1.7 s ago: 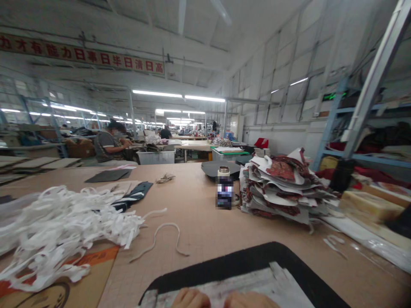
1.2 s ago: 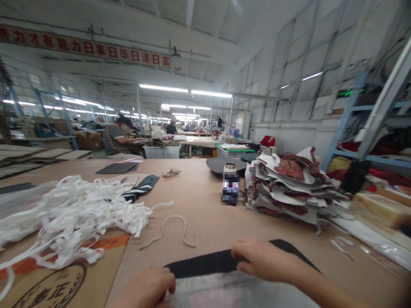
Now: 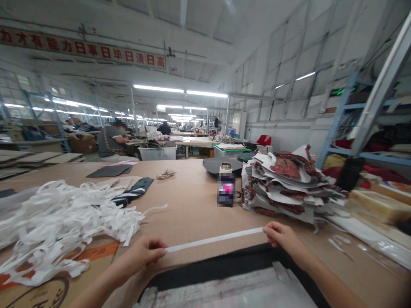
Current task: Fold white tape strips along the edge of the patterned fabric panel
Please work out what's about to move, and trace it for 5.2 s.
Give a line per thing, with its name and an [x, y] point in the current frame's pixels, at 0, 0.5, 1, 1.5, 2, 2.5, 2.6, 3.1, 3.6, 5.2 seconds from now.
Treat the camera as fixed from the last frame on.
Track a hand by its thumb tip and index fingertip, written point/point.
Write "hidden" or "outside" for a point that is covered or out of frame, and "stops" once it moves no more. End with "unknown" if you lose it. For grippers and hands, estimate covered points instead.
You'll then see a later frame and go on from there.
white tape strip: [215, 239] [241, 260] [213, 256] [202, 304] outside outside outside outside outside [235, 306]
patterned fabric panel with white backing: [222, 299] [222, 299] [222, 299] [222, 299] [222, 299] [222, 299] [222, 299] [222, 299] [222, 299] outside
left hand: [169, 250]/[166, 253] [180, 250]/[180, 247] [195, 247]/[191, 258] [146, 306]/outside outside outside outside outside outside unknown
right hand: [262, 227]/[267, 233] [270, 222]/[274, 233] [228, 261]/[226, 262] [260, 281]/[260, 290] unknown

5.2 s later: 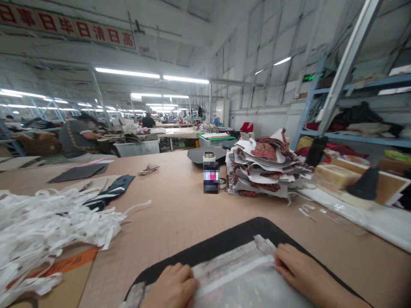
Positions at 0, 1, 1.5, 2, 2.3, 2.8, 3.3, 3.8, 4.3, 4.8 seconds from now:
patterned fabric panel with white backing: [238, 295] outside outside outside outside outside outside outside outside outside
right hand: [280, 262]/[280, 269] [275, 266]/[261, 259] [271, 264]/[261, 265] [188, 290]/[188, 294] [183, 305]/[183, 301] [250, 283]/[234, 285] outside outside outside outside

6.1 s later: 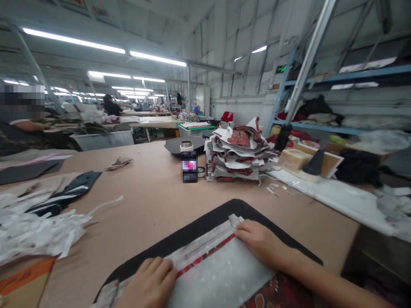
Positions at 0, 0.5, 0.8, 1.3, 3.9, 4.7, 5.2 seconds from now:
patterned fabric panel with white backing: [225, 281] [238, 276] [237, 275] [237, 276] [182, 264] stops
left hand: [178, 276]/[190, 272] [234, 237]/[238, 233] [234, 238]/[238, 230] [234, 237]/[237, 233] [123, 285]/[125, 287] outside [103, 226]/[111, 204]
right hand: [240, 238]/[233, 241] [246, 228]/[239, 231] [243, 225]/[239, 228] [240, 224]/[238, 223] [129, 269]/[130, 269] unknown

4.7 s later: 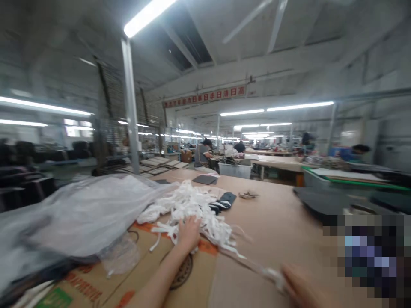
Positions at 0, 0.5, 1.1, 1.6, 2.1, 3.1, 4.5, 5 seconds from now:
left hand: [196, 233]/[202, 220] [263, 256]/[269, 239] [322, 270]/[311, 266] outside [319, 277]/[308, 279] outside outside outside

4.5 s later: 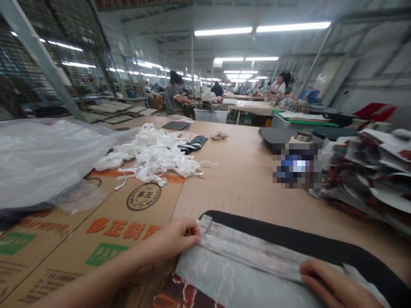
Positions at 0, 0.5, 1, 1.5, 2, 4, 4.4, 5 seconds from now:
white tape strip: [247, 262] [249, 256] [250, 257] [256, 257] [257, 259] [275, 267] [274, 266] [345, 285]
patterned fabric panel with white backing: [234, 287] [234, 287] [234, 287] [234, 287] [234, 287] [278, 285] [280, 291] outside
left hand: [198, 238]/[198, 241] [196, 239]/[197, 242] [196, 238]/[198, 239] [190, 258]/[221, 247] [200, 250]/[221, 251] unknown

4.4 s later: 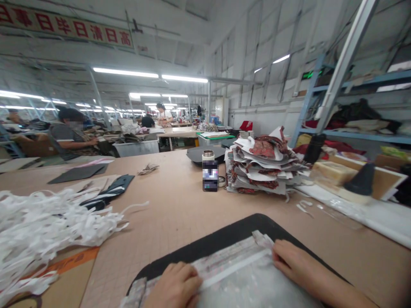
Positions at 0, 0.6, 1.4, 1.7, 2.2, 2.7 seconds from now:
white tape strip: [215, 278] [254, 249] hidden hidden hidden hidden
patterned fabric panel with white backing: [238, 293] outside [247, 289] [237, 288] [236, 298] outside
left hand: [191, 291]/[199, 290] [253, 252]/[254, 257] [234, 272]/[236, 270] [225, 272]/[227, 273] [184, 295]/[190, 300] outside/[184, 301]
right hand: [276, 256]/[276, 264] [272, 253]/[264, 253] [273, 255]/[259, 253] [250, 263]/[239, 261] [271, 255]/[257, 256] [213, 304]/[202, 293]

